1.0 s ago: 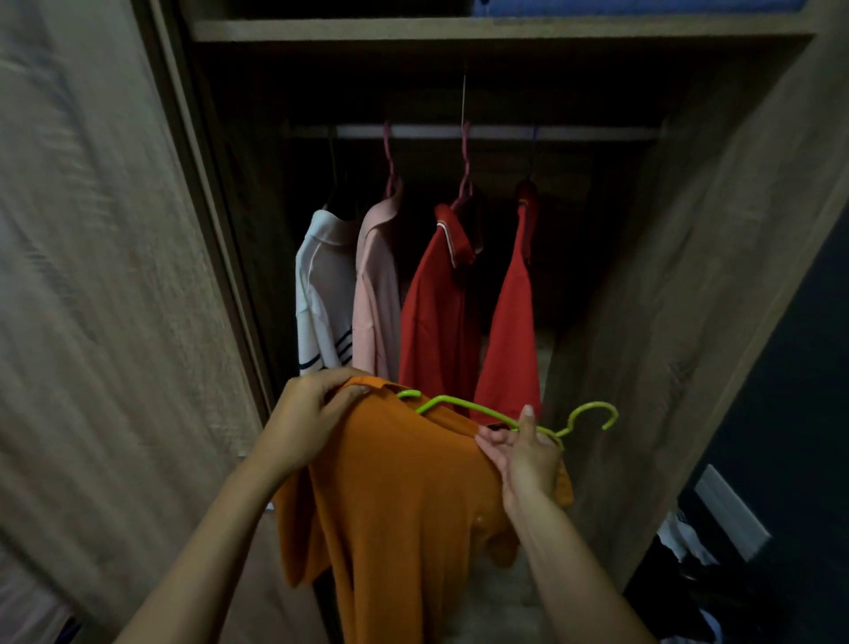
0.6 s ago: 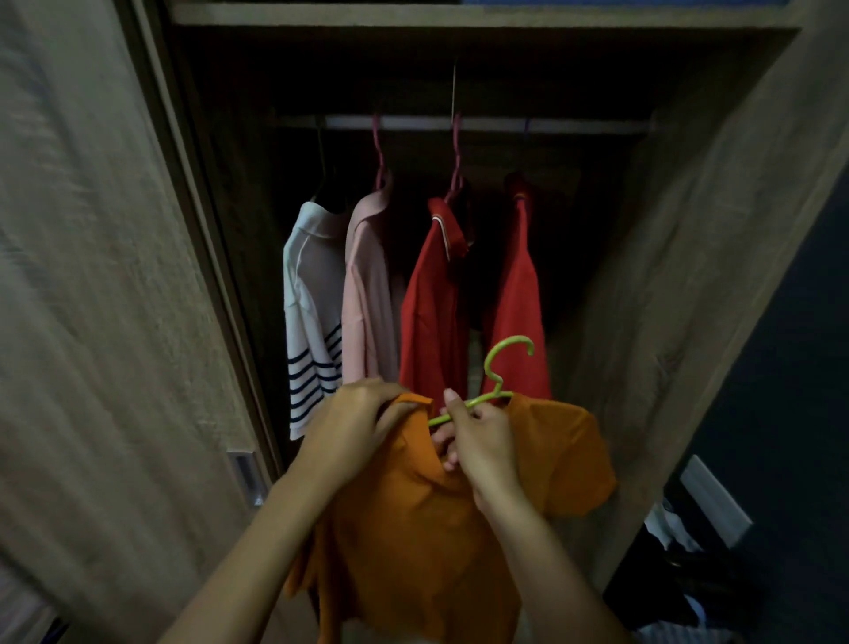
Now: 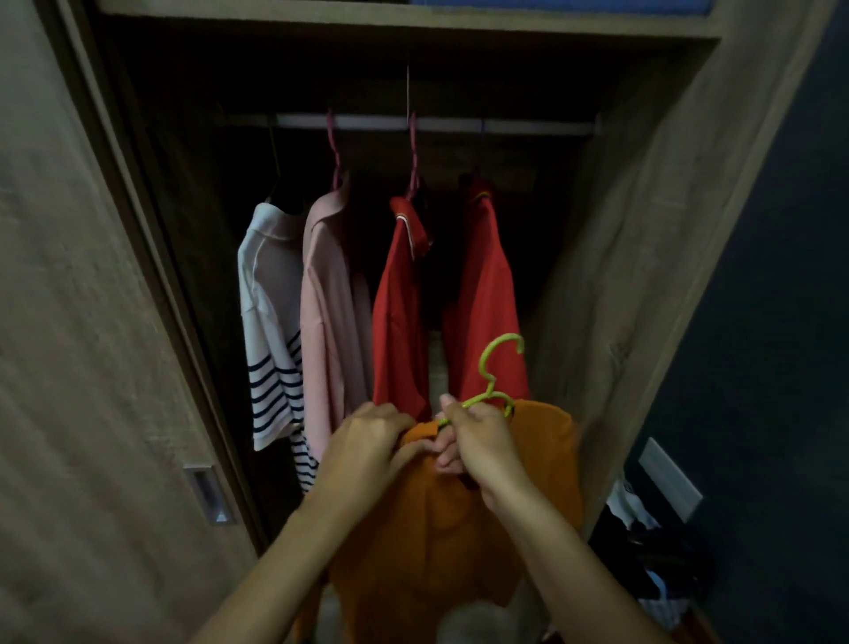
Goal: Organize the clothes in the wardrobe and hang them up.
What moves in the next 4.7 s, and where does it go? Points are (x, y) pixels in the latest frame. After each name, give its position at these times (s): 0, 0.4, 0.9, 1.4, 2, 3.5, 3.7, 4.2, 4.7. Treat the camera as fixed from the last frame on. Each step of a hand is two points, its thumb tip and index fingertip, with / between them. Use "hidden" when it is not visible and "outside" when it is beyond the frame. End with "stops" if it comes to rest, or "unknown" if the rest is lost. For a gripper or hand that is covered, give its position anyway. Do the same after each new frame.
orange shirt: (444, 524) (529, 493) (553, 370) (520, 327) (524, 341) (555, 364) stops
lime green hanger: (490, 390) (565, 379) (553, 196) (537, 150) (539, 169) hidden hidden hidden hidden
wooden sliding wardrobe door: (80, 385) (80, 385) hidden hidden hidden outside outside (181, 345) (390, 363)
plain red T-shirt: (484, 319) (484, 319) (482, 325) (462, 322) (471, 327) (492, 339) (492, 339) (492, 339) hidden
left hand: (433, 445)/(415, 442) (489, 304)/(484, 267) (479, 264)/(474, 197) (468, 269)/(469, 198) (451, 339)/(434, 259) (194, 392)/(163, 329) (206, 390)/(176, 329) (372, 384)/(360, 326) (483, 382)/(481, 329)
right hand: (449, 395)/(437, 421) (527, 416)/(525, 412) (529, 241)/(524, 233) (523, 171)/(522, 181) (554, 317)/(560, 277) (190, 494)/(198, 449) (208, 491)/(211, 447) (335, 491)/(361, 446) (446, 479)/(498, 437)

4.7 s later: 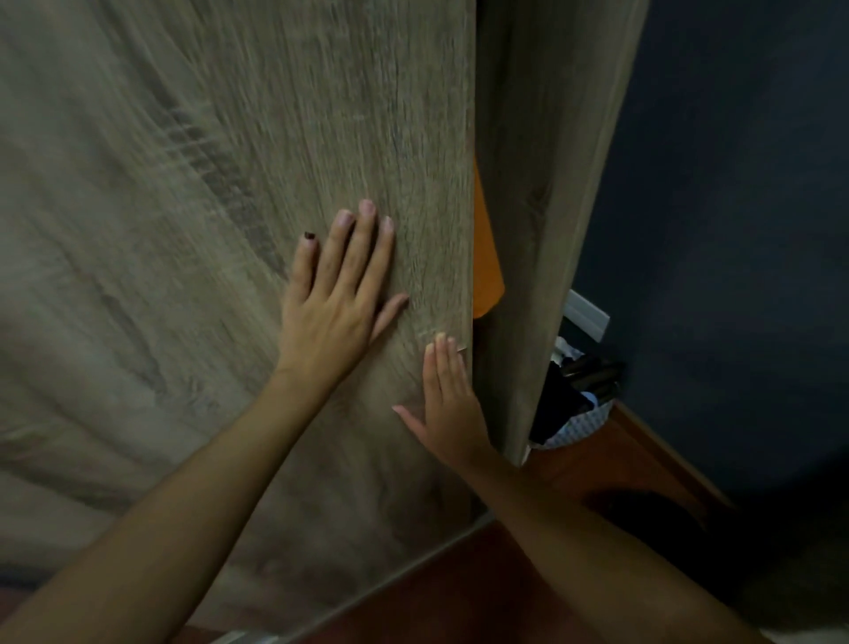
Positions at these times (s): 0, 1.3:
wooden sliding wardrobe door: (245, 305) (366, 253)
left hand: (400, 284)/(376, 216) (498, 236)/(474, 173)
right hand: (395, 401)/(435, 339) (448, 337)/(456, 296)

